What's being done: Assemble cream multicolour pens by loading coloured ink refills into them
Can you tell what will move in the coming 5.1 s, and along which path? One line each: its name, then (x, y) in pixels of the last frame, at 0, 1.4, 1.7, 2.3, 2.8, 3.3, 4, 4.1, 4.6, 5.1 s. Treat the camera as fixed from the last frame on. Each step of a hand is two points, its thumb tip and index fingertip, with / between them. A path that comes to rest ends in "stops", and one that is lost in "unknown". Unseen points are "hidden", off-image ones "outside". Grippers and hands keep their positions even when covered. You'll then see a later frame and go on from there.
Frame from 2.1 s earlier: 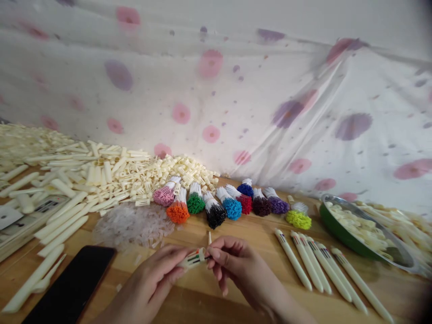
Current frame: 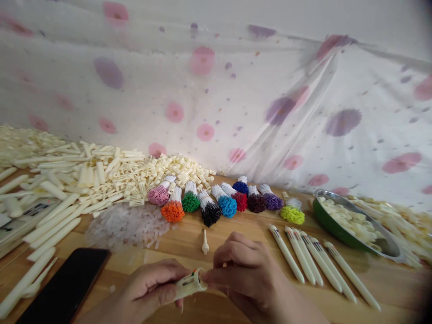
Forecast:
cream multicolour pen barrel: (187, 285) (184, 312) (184, 309) (188, 273) (189, 273) (188, 266) (187, 263) stops
left hand: (184, 284)/(194, 292) (185, 299)/(194, 319) (182, 299)/(192, 319) (171, 280)/(194, 261) (171, 279)/(194, 259) (173, 276)/(193, 256) (172, 273)/(188, 250) (172, 272)/(187, 249) (179, 271)/(193, 254) (178, 271)/(193, 255)
right hand: (216, 273)/(196, 283) outside/(195, 310) (212, 293)/(196, 306) (199, 271)/(199, 272) (203, 265)/(199, 273) (208, 281)/(198, 275) (198, 273)/(196, 270) (198, 272)/(195, 268) (204, 278)/(198, 269) (200, 274)/(194, 262)

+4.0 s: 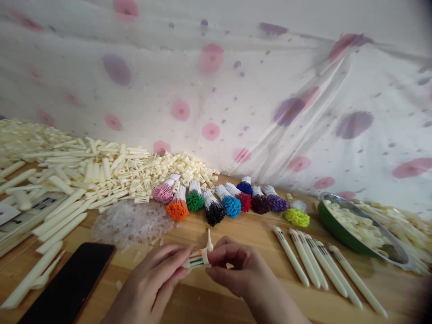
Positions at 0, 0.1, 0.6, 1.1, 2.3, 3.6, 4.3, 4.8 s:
cream multicolour pen barrel: (193, 261) (192, 260) (190, 263) (191, 262) (196, 294) (184, 263) (185, 263) (189, 258)
left hand: (178, 271)/(195, 248) (178, 270)/(193, 247) (184, 268)/(199, 252) (184, 268)/(199, 253) (189, 283)/(201, 279) (169, 259)/(182, 260) (172, 261)/(182, 262) (186, 265)/(193, 250)
right hand: (205, 272)/(203, 268) (205, 270)/(201, 267) (211, 277)/(204, 268) (207, 272)/(200, 260) (224, 296)/(217, 308) (217, 300)/(192, 276) (211, 287)/(185, 277) (209, 267)/(194, 256)

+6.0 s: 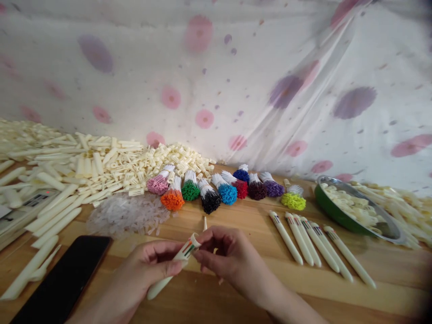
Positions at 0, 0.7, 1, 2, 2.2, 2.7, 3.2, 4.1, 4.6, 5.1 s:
cream multicolour pen barrel: (179, 260) (181, 263) (187, 258) (165, 246) (166, 246) (167, 247) (166, 246) (174, 242) (178, 248) (179, 250)
light blue ink refill: hidden hidden hidden hidden hidden hidden (230, 200) (212, 228) (206, 239) (204, 242)
left hand: (188, 258)/(191, 244) (191, 259)/(193, 248) (192, 260)/(195, 247) (176, 235)/(172, 227) (176, 236)/(173, 228) (177, 236)/(173, 229) (175, 237)/(173, 228) (171, 249)/(183, 229) (173, 254)/(184, 241) (174, 256)/(184, 242)
right hand: (190, 255)/(190, 249) (199, 258)/(196, 255) (209, 259)/(204, 255) (228, 184)/(231, 185) (227, 186)/(229, 186) (234, 191)/(237, 190) (231, 192)/(228, 198) (235, 223)/(235, 228) (222, 235)/(221, 242) (219, 239)/(218, 246)

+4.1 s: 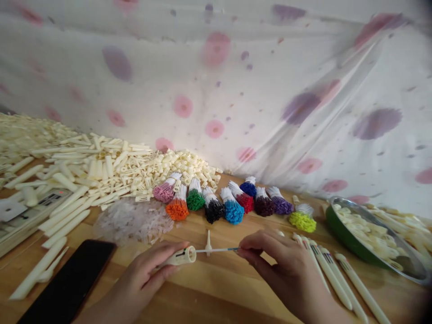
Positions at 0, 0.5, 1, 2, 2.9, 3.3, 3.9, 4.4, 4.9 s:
cream multicolour pen barrel: (178, 258) (181, 265) (182, 267) (185, 273) (182, 265) (184, 270) (187, 270) (188, 273) (191, 274)
light blue ink refill: (219, 250) (211, 263) (209, 266) (203, 272) (202, 263) (202, 269) hidden hidden hidden
left hand: (174, 265)/(187, 245) (176, 270)/(187, 258) (176, 273)/(188, 259) (179, 278)/(191, 263) (176, 273)/(186, 259) (178, 275)/(192, 261) (175, 277)/(189, 262) (177, 277)/(194, 264) (181, 277)/(197, 265)
right hand: (242, 248)/(242, 254) (228, 261)/(227, 268) (225, 264)/(224, 272) (212, 271)/(212, 278) (208, 264)/(205, 266) (211, 270)/(198, 272) (204, 281)/(191, 275) (207, 274)/(199, 274) (206, 274)/(199, 285)

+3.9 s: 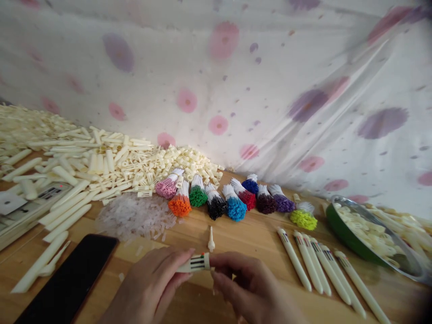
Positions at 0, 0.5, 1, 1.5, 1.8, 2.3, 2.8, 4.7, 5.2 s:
cream multicolour pen barrel: (192, 265) (194, 268) (197, 269) (197, 268) (199, 265) (195, 258) (189, 253) (182, 250) hidden
left hand: (181, 272)/(194, 257) (182, 271)/(200, 259) (186, 272)/(202, 260) (185, 272)/(200, 258) (185, 266)/(201, 253) (183, 265)/(195, 247) (179, 259)/(190, 246) (180, 257)/(182, 245) unknown
right hand: (211, 276)/(196, 270) (213, 269)/(205, 269) (212, 269)/(205, 280) (214, 266)/(206, 279) (212, 270)/(209, 275) (210, 260)/(204, 266) (215, 254)/(212, 263) (243, 196)/(245, 193) (249, 202)/(251, 203)

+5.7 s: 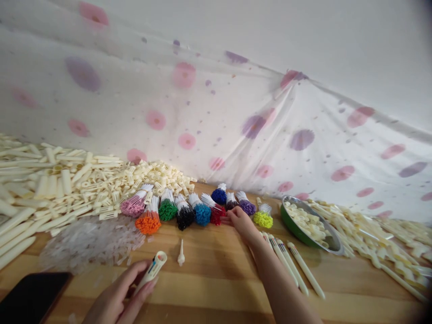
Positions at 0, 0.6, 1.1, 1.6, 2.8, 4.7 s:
cream multicolour pen barrel: hidden (162, 276) (162, 278) (167, 286) (168, 291) hidden
red ink refill: (219, 210) (198, 261) (192, 269) (186, 278) hidden hidden
bundle of dark brown refills: (232, 202) (232, 202) (232, 202) (232, 202) (232, 202) (246, 216)
right hand: (223, 208)/(222, 209) (223, 249)/(222, 256) (216, 261)/(214, 267) (199, 272)/(198, 282) (185, 285)/(175, 299) (234, 200)/(234, 197)

